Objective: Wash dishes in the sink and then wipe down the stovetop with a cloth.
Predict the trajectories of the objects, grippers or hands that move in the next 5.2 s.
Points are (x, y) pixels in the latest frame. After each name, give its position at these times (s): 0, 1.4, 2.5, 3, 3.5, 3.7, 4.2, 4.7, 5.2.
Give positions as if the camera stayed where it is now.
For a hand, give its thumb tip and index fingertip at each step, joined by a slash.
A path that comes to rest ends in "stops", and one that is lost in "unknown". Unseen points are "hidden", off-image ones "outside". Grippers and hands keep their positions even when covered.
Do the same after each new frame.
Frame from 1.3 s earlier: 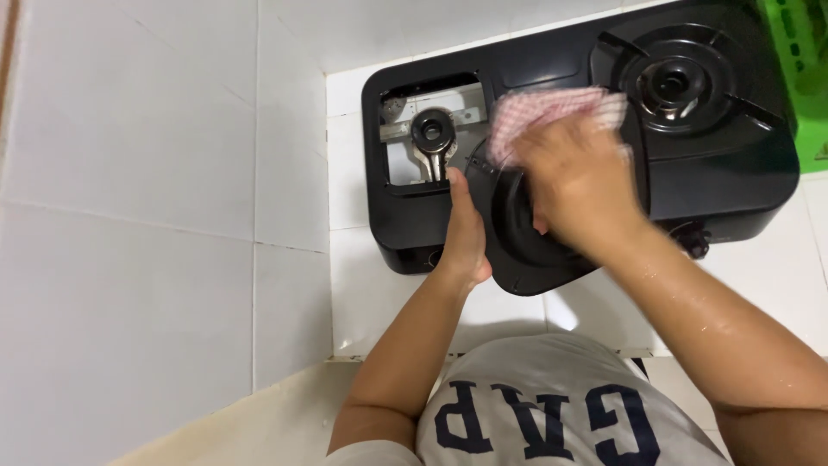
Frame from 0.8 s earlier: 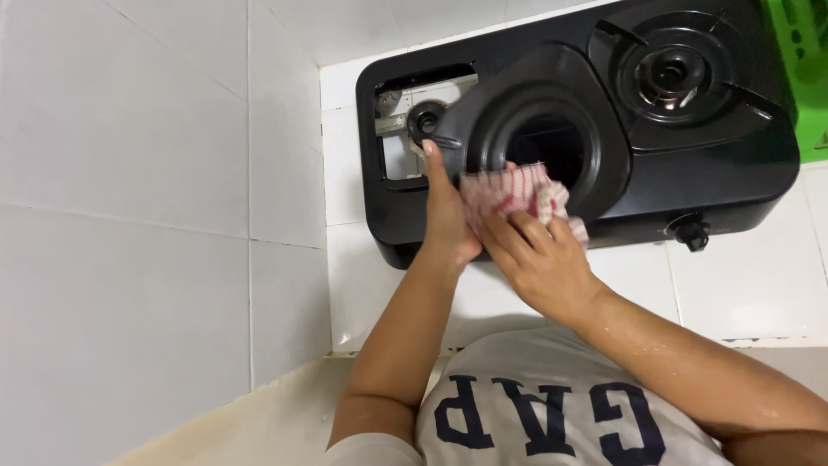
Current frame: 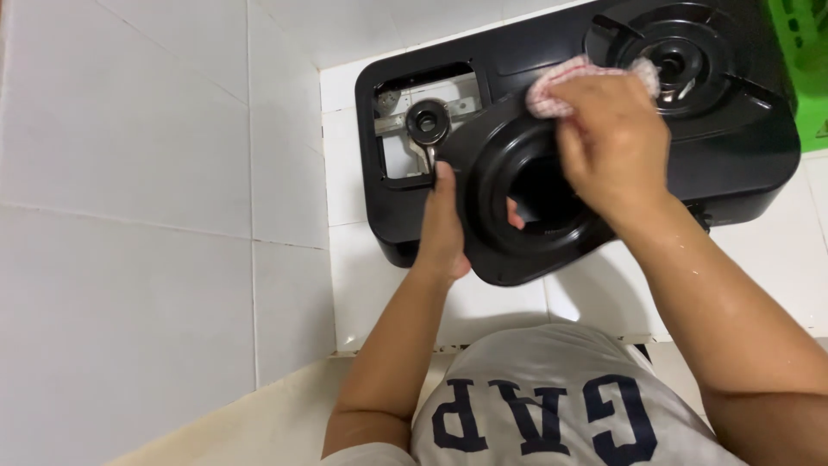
red and white checkered cloth: (585, 85) (565, 94) (578, 126) (567, 180) (642, 231) (652, 200) (512, 207) (551, 160) (515, 209)
black burner pan support: (543, 192) (542, 194) (543, 205) (525, 181) (529, 174) (533, 142) (470, 130) (468, 149) (465, 155)
left hand: (429, 163)/(493, 180) (442, 158)/(506, 173) (430, 174)/(499, 207) (418, 161)/(485, 177) (403, 157)/(474, 176) (427, 141)/(429, 137) (455, 187)/(485, 162) (416, 193)/(466, 182) (409, 194)/(454, 187)
right hand: (575, 120)/(559, 98) (541, 133)/(532, 106) (583, 145)/(569, 126) (586, 199)/(571, 185) (618, 196)/(604, 158) (618, 167)/(625, 130) (536, 260)/(506, 242) (562, 206)/(551, 159) (535, 247)/(510, 218)

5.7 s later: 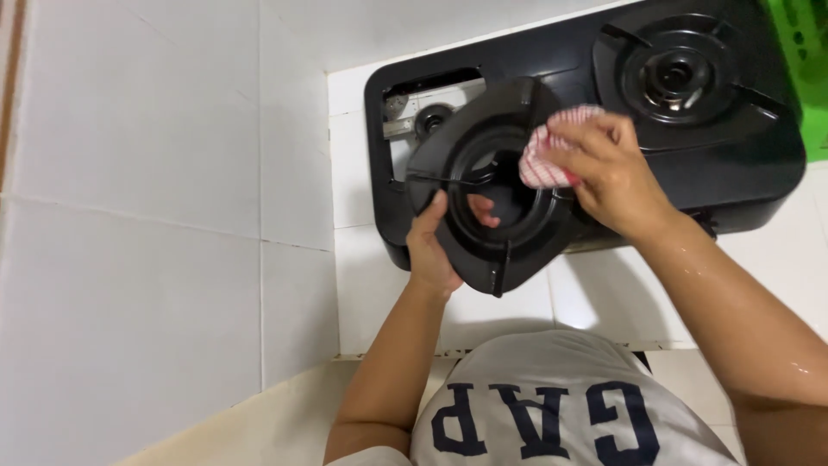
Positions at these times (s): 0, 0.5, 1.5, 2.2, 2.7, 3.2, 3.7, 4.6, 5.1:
red and white checkered cloth: (556, 149) (563, 179) (510, 102) (515, 154) (391, 159) (533, 83) (424, 52) (443, 157) (526, 76)
black burner pan support: (497, 185) (381, 192) (368, 218) (383, 255) (371, 267) (373, 264) (388, 292) (375, 257) (384, 251)
left hand: (441, 192)/(480, 200) (308, 223)/(353, 210) (300, 252)/(338, 233) (312, 284)/(347, 258) (305, 297)/(340, 271) (305, 290)/(348, 280) (316, 315)/(357, 295) (307, 285)/(350, 272) (315, 273)/(357, 263)
right hand: (572, 175)/(541, 151) (539, 229)/(533, 186) (496, 149)/(490, 117) (516, 203)/(494, 175) (399, 207)/(373, 189) (526, 127)/(514, 96) (390, 66)/(405, 66) (444, 205)/(426, 188) (541, 86)/(533, 73)

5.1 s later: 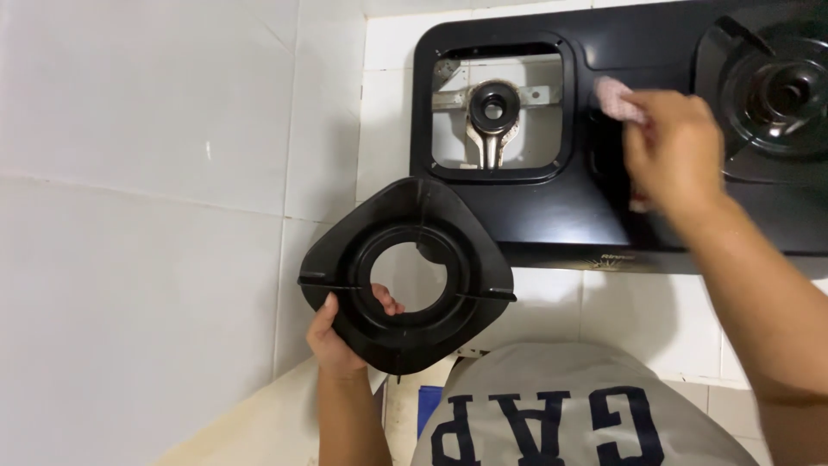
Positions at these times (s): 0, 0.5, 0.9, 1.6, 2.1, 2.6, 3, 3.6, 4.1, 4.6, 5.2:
red and white checkered cloth: (621, 109) (484, 100) (565, 138) (663, 195) (665, 193) (667, 189) (650, 185) (596, 65) (612, 159) (648, 246) (447, 246)
black burner pan support: (406, 276) (386, 273) (400, 260) (500, 145) (500, 131) (499, 131) (500, 138) (498, 150) stops
left hand: (326, 296)/(374, 289) (310, 294)/(358, 287) (317, 273)/(365, 267) (426, 115)/(464, 130) (448, 107)/(426, 104) (447, 113)/(413, 100) (446, 126)/(410, 109) (429, 143)/(403, 130) (391, 198)/(390, 191) (391, 274)/(390, 264) (375, 297)/(371, 283)
right hand: (636, 125)/(632, 107) (503, 127)/(479, 109) (581, 159)/(567, 139) (632, 232)/(640, 194) (634, 231)/(643, 196) (635, 231)/(643, 195) (620, 232)/(620, 192) (560, 68)/(562, 38) (574, 219)/(581, 168) (614, 295)/(620, 254) (454, 296)/(431, 271)

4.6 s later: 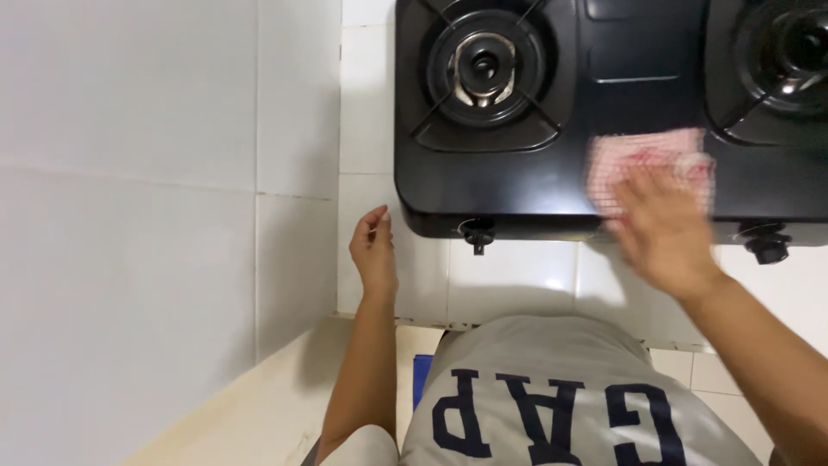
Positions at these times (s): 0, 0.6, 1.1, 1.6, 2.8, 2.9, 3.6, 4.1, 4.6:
red and white checkered cloth: (648, 171) (442, 177) (741, 195) (646, 38) (753, 199) (692, 191) (402, 202) (429, 244) (452, 108)
left hand: (388, 217)/(387, 209) (371, 237)/(367, 225) (437, 200)/(417, 180) (498, 159)/(476, 127) (467, 158)/(446, 131) (464, 158)/(442, 131) (460, 204)/(412, 171) (406, 208)/(395, 190) (438, 44)/(445, 36)
right hand: (613, 224)/(620, 183) (450, 228)/(426, 203) (701, 246)/(695, 211) (594, 50)/(606, 7) (701, 245)/(702, 199) (644, 240)/(638, 194) (454, 198)/(435, 172) (697, 192)/(679, 187) (771, 212)/(751, 208)

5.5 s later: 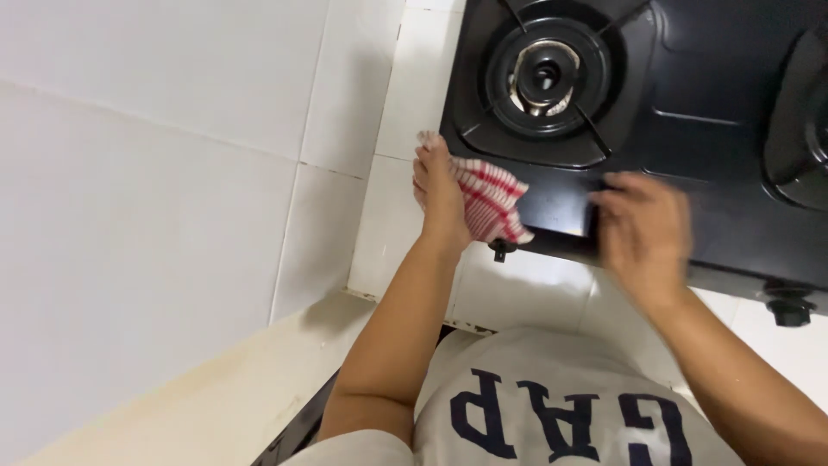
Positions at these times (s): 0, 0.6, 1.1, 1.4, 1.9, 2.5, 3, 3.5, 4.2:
red and white checkered cloth: (481, 197) (576, 205) (726, 256) (684, 174) (746, 24) (726, 225) (805, 262) (558, 199) (569, 195)
left hand: (434, 142)/(441, 142) (395, 201)/(405, 191) (456, 196)/(421, 180) (473, 186)/(434, 169) (470, 195)/(436, 175) (462, 183)/(430, 163) (468, 181)/(431, 164) (462, 182)/(436, 166) (438, 189)/(443, 188)
right hand: (617, 212)/(602, 199) (546, 235)/(540, 182) (692, 272)/(730, 240) (631, 170)/(671, 116) outside (669, 269)/(673, 215) (734, 291)/(744, 243) (525, 240)/(514, 208) (557, 241)/(520, 215)

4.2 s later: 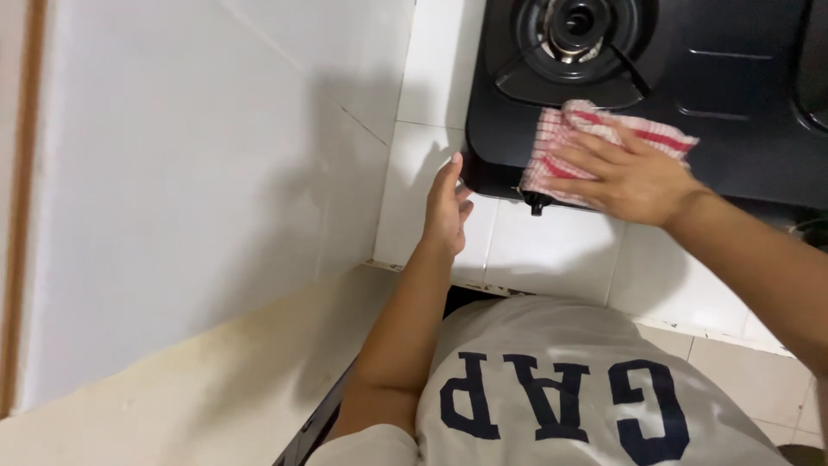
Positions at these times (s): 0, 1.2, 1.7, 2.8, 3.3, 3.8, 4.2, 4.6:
red and white checkered cloth: (595, 153) (656, 168) outside outside outside outside outside outside
black burner pan support: (814, 71) (814, 71) (814, 71) outside outside (809, 40) (792, 42) (791, 56)
left hand: (456, 159)/(456, 160) (439, 178)/(429, 166) (461, 173)/(435, 151) outside outside outside outside outside
right hand: (585, 203)/(543, 180) (620, 231)/(599, 187) outside outside (807, 217)/outside outside outside outside

